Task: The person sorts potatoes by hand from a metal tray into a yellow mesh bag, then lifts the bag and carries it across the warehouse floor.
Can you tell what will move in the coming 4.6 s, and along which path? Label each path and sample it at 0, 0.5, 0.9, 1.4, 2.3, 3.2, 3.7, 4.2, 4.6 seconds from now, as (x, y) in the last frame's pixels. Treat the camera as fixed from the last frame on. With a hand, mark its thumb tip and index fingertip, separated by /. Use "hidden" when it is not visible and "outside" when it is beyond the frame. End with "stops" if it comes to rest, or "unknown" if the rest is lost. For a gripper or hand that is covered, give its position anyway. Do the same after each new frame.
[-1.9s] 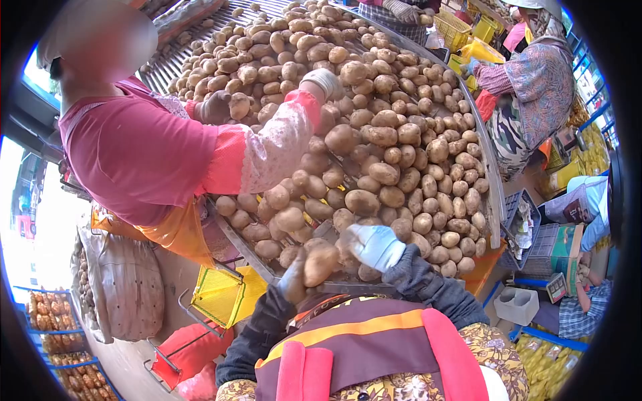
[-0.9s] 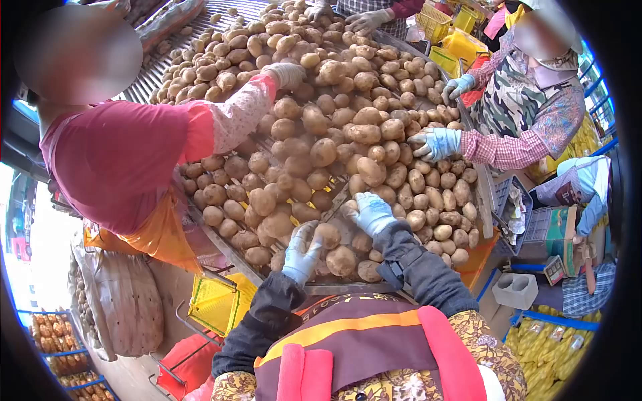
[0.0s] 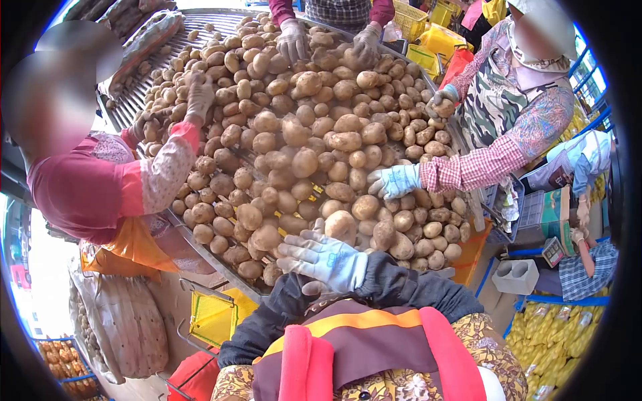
large pale oval potato: (341, 227) (334, 244) (334, 239) (320, 246) hidden hidden hidden hidden hidden
large round brown potato: hidden hidden hidden hidden (331, 270) (317, 260) (307, 269) stops
left hand: (318, 217)/(345, 217) (313, 224)/(339, 227) (324, 230)/(330, 216) (300, 232)/(323, 231) (235, 284)/(209, 271) (293, 259)/(300, 236) (289, 250)/(303, 246) (292, 246)/(311, 248) (288, 248)/(311, 247)
right hand: (305, 291)/(280, 260) (339, 194)/(342, 173) (354, 205)/(348, 203) (330, 225)/(314, 221) (353, 263)/(349, 239) (324, 246)/(306, 254) (309, 237)/(305, 228) (317, 229)/(310, 221) (306, 262)/(296, 240)

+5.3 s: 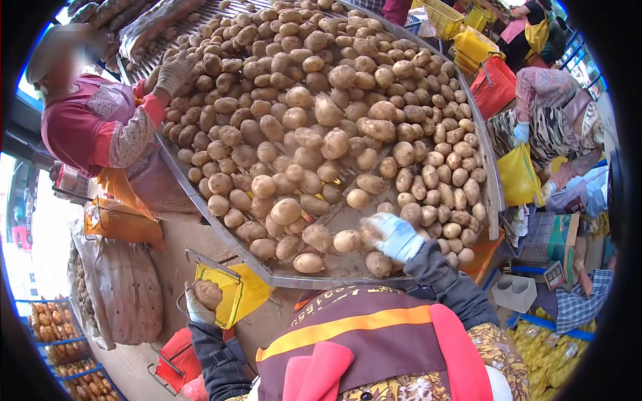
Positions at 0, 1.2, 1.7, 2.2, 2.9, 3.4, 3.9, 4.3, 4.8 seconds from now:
round tan potato: (372, 233) (329, 248) (224, 289) hidden hidden hidden hidden hidden hidden
smooth tan potato: (286, 211) (286, 211) (286, 211) (326, 249) (300, 258) hidden hidden hidden hidden
large tan potato: hidden hidden hidden hidden hidden hidden (413, 216) (413, 216) (398, 228)
left hand: (186, 282)/(200, 276) (307, 229)/(331, 231) (208, 286)/(218, 279) (316, 275)/(310, 246) (288, 229)/(315, 237) (229, 269)/(215, 255) (346, 276)/(351, 244) (364, 259)/(380, 235) (403, 256)/(403, 208)
right hand: (369, 242)/(364, 221) (322, 266)/(317, 230) (300, 223)/(292, 197) (329, 268)/(318, 247) (440, 208)/(443, 202) (402, 225)/(403, 202) (433, 264)/(428, 254) (425, 219)/(427, 203) (414, 209)/(390, 221)

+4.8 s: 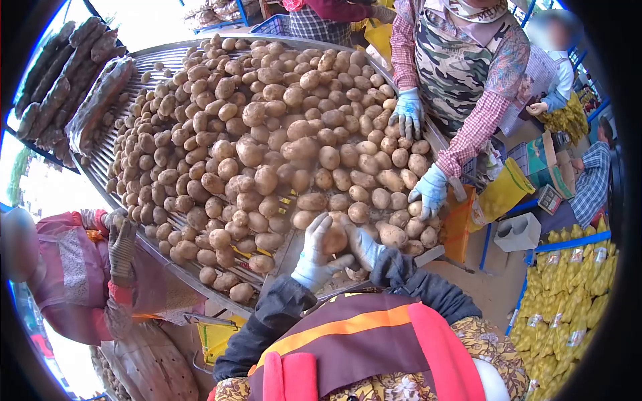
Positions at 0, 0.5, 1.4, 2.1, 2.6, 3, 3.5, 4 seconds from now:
large tan potato: (334, 236) (287, 270) hidden hidden hidden hidden hidden hidden
handful of small potatoes: hidden hidden hidden hidden hidden hidden (324, 263) (298, 278)
left hand: (351, 259)/(327, 216) (293, 288)/(290, 252) (296, 297)/(291, 273) (331, 273)/(333, 243) (334, 274)/(334, 241) (346, 265)/(353, 236) (322, 244)/(332, 250) (296, 257)/(303, 244)
right hand: (347, 211)/(330, 230) (385, 193)/(382, 190) (418, 233)/(420, 219) (366, 235)/(367, 209) (412, 231)/(414, 218) (406, 230)/(413, 224) (358, 204)/(352, 194) (338, 230)/(332, 216)

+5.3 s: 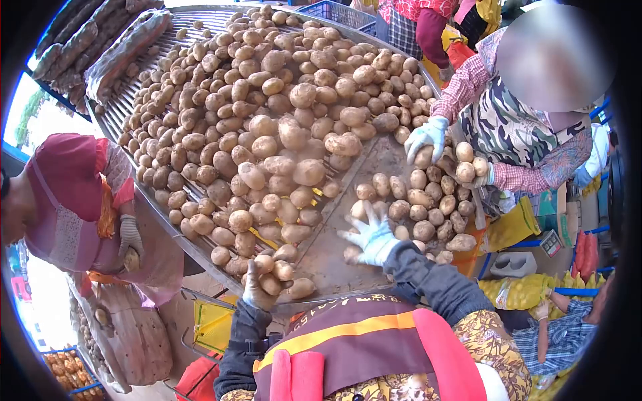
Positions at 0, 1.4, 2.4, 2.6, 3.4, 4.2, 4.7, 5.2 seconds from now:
handful of small potatoes: (272, 274) (270, 288) outside hidden hidden hidden hidden hidden
left hand: (247, 261)/(272, 250) (238, 273)/(267, 261) outside (184, 387)/(185, 382) (345, 286)/(345, 253) (358, 248)/(357, 225) (341, 199)/(346, 203) (349, 215)/(347, 216)
right hand: (350, 260)/(343, 234) (344, 229)/(345, 222) (336, 246)/(329, 237) (336, 246)/(330, 237) (395, 267)/(395, 246) (404, 172)/(398, 164) (370, 131)/(373, 120) (391, 145)/(396, 145)

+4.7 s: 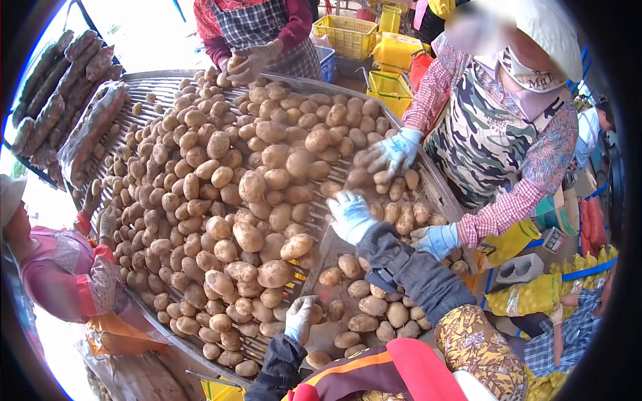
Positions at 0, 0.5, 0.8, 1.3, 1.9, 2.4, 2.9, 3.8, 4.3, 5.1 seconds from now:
handful of small round potatoes: hidden hidden hidden (327, 336) (319, 330) (318, 339) (326, 343) (307, 337) (281, 355) (290, 373)
left hand: (309, 297)/(316, 297) (322, 307)/(321, 305) (321, 311)/(321, 308) (320, 317)/(333, 302) (311, 316)/(320, 306) (307, 322)/(320, 313) (306, 328)/(334, 324) (283, 329)/(303, 315) (256, 347)/(273, 335) (267, 365)/(282, 353)
right hand: (328, 218)/(331, 202) (356, 225)/(363, 220) (363, 265)/(367, 250) (343, 305)/(345, 295) (394, 212)/(397, 206) (394, 226)/(400, 218) (333, 344)/(333, 332) (349, 248)/(348, 236) (373, 311)/(373, 304) (336, 307)/(350, 284)

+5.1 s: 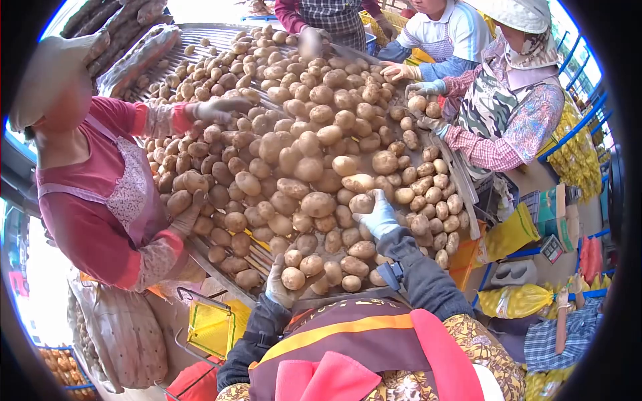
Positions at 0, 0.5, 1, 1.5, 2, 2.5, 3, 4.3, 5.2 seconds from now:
handful of small round potatoes: (299, 269) (309, 273) (301, 304) (209, 327) outside hidden hidden hidden hidden
rough brown potato: (362, 204) (370, 241) (356, 260) (307, 279) (239, 303) (200, 360) hidden hidden hidden
left hand: (279, 254)/(296, 246) (287, 260)/(305, 250) (276, 297)/(294, 281) (189, 328)/(196, 311) outside (184, 356)/(196, 347) (117, 361)/(118, 352) (241, 348)/(232, 341) (273, 311)/(260, 294)
right hand: (353, 214)/(368, 195) (378, 252)/(372, 222) (362, 246)/(350, 240) (301, 263)/(297, 260) (225, 290)/(225, 288) (186, 353)/(179, 341) (232, 301)/(219, 284) (233, 300)/(225, 280) (336, 285)/(335, 265)

